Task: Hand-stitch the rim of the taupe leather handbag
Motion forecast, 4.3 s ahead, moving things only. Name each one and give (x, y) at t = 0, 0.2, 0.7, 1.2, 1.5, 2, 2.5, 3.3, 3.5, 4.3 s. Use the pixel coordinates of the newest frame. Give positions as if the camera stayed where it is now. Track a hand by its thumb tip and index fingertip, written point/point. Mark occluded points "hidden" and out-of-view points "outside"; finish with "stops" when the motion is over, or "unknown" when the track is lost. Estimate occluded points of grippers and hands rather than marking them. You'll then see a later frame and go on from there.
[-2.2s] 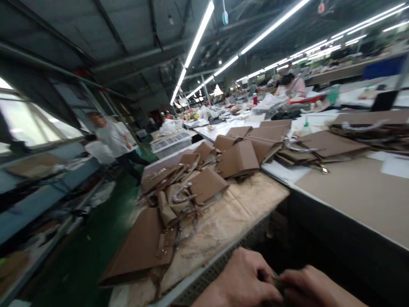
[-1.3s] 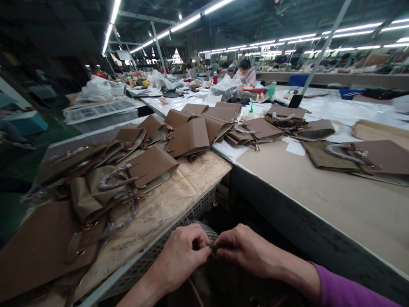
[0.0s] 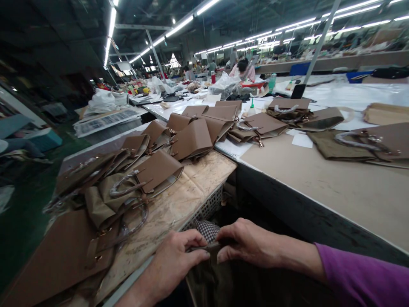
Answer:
taupe leather handbag with olive lining: (220, 281) (219, 282) (221, 285) (222, 288) (221, 291) (221, 289) (226, 283) (228, 301) (230, 306) outside
left hand: (208, 255)/(208, 258) (208, 257)/(208, 256) (201, 264)/(199, 257) (202, 268)/(196, 261) (201, 270)/(195, 263) (204, 255)/(201, 265) (211, 261)/(204, 264) (214, 283)/(208, 273) (214, 266)/(212, 273) (206, 294)/outside
right hand: (219, 262)/(220, 255) (216, 256)/(215, 257) (219, 258)/(214, 259) (220, 267)/(208, 261) (207, 260)/(206, 265) (207, 259)/(208, 264) (221, 269)/(220, 265) (228, 282)/(229, 277) (230, 283)/(229, 280) (224, 295)/outside

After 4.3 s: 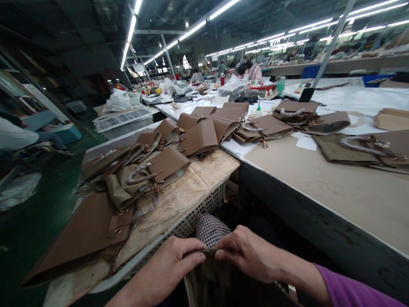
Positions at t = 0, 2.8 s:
taupe leather handbag with olive lining: (225, 285) (209, 255)
left hand: (206, 255)/(207, 269) (186, 269)/(189, 267)
right hand: (220, 258)/(234, 267) (211, 240)/(214, 229)

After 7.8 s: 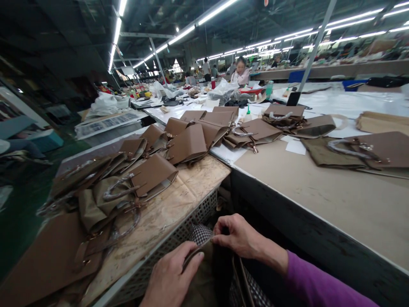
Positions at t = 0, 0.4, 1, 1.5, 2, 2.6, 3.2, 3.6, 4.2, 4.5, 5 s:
taupe leather handbag with olive lining: (216, 277) (218, 278) (210, 282) (204, 295) (207, 283) (224, 279) (227, 276) (226, 282) (225, 285) (210, 282) (207, 286)
left hand: (202, 253)/(204, 255) (215, 245)/(207, 258) (205, 243)/(202, 253) (169, 281)/(173, 282) (185, 277)/(191, 261) (212, 248)/(209, 253) (212, 242)/(212, 249) (213, 244)/(210, 252) (215, 249)/(214, 257) (205, 255)/(207, 253) (200, 254)/(201, 262)
right hand: (213, 240)/(218, 241) (213, 239)/(218, 240) outside/(237, 257) (268, 299)/(260, 286) (252, 292)/(246, 283) (258, 285)/(249, 276) (258, 268)/(247, 263) (252, 273)/(242, 288) (228, 263)/(229, 265) (224, 257)/(224, 270) (220, 260)/(222, 276)

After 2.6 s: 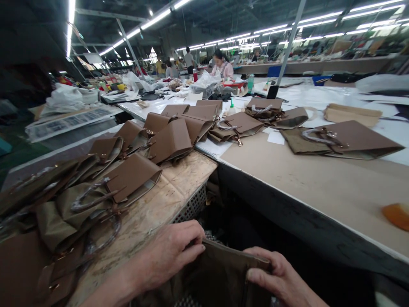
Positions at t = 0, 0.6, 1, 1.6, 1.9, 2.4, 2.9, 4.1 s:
taupe leather handbag with olive lining: (214, 277) (218, 273) (216, 279) (215, 283) (200, 282) (197, 288) (184, 299) outside
left hand: (201, 248)/(197, 254) (201, 241)/(201, 248) (201, 244)/(199, 253) (203, 248)/(203, 256) (194, 256)/(195, 254) (188, 256)/(189, 264) (187, 264)/(187, 254) (170, 276)/(174, 286)
right hand: (248, 275)/(238, 267) (246, 259)/(236, 255) (241, 266)/(232, 281) (217, 260)/(218, 261) (214, 254)/(214, 267) (210, 258)/(212, 273) (200, 262)/(194, 261) (192, 268)/(192, 281)

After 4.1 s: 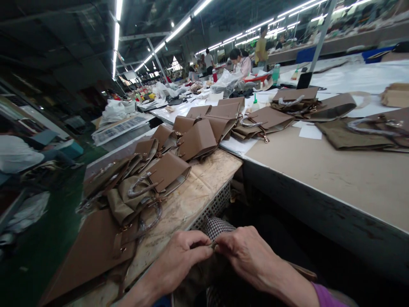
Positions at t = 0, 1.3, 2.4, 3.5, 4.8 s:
taupe leather handbag with olive lining: (212, 278) (217, 277) (216, 277) (224, 277) (217, 283)
left hand: (209, 251)/(213, 259) (198, 251)/(202, 256) (198, 251)/(205, 255) (206, 250)/(205, 258) (195, 257)/(201, 256)
right hand: (226, 248)/(228, 259) (219, 246)/(217, 249) (214, 246)/(215, 251) (228, 248)/(219, 249) (215, 249)/(210, 250)

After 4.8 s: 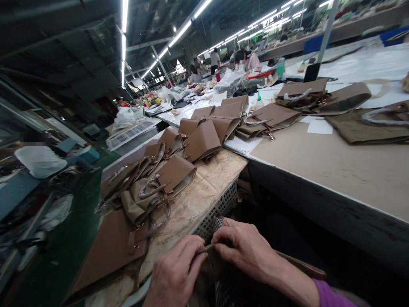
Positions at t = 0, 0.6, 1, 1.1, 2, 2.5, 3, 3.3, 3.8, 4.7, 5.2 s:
taupe leather handbag with olive lining: (222, 280) (224, 279) (224, 278) (223, 278) (225, 279) (229, 276) (230, 267) (243, 265) (240, 264) (233, 244) (246, 236)
left hand: (200, 254)/(206, 254) (204, 250)/(207, 257) (203, 250)/(208, 253) (202, 247)/(206, 254) (201, 247)/(203, 254) (210, 251)/(214, 250) (213, 247)/(214, 256) (211, 252)/(213, 258) (209, 244)/(211, 253) (219, 236)/(221, 236) (230, 230)/(231, 230)
right hand: (219, 248)/(215, 249) (219, 246)/(216, 248) (219, 245)/(215, 246) (218, 245)/(215, 247) (217, 250)/(216, 254) (221, 244)/(218, 247) (230, 244)/(222, 239) (246, 239)/(242, 241) (239, 240)/(245, 246) (242, 230)/(228, 221) (244, 222)/(238, 222)

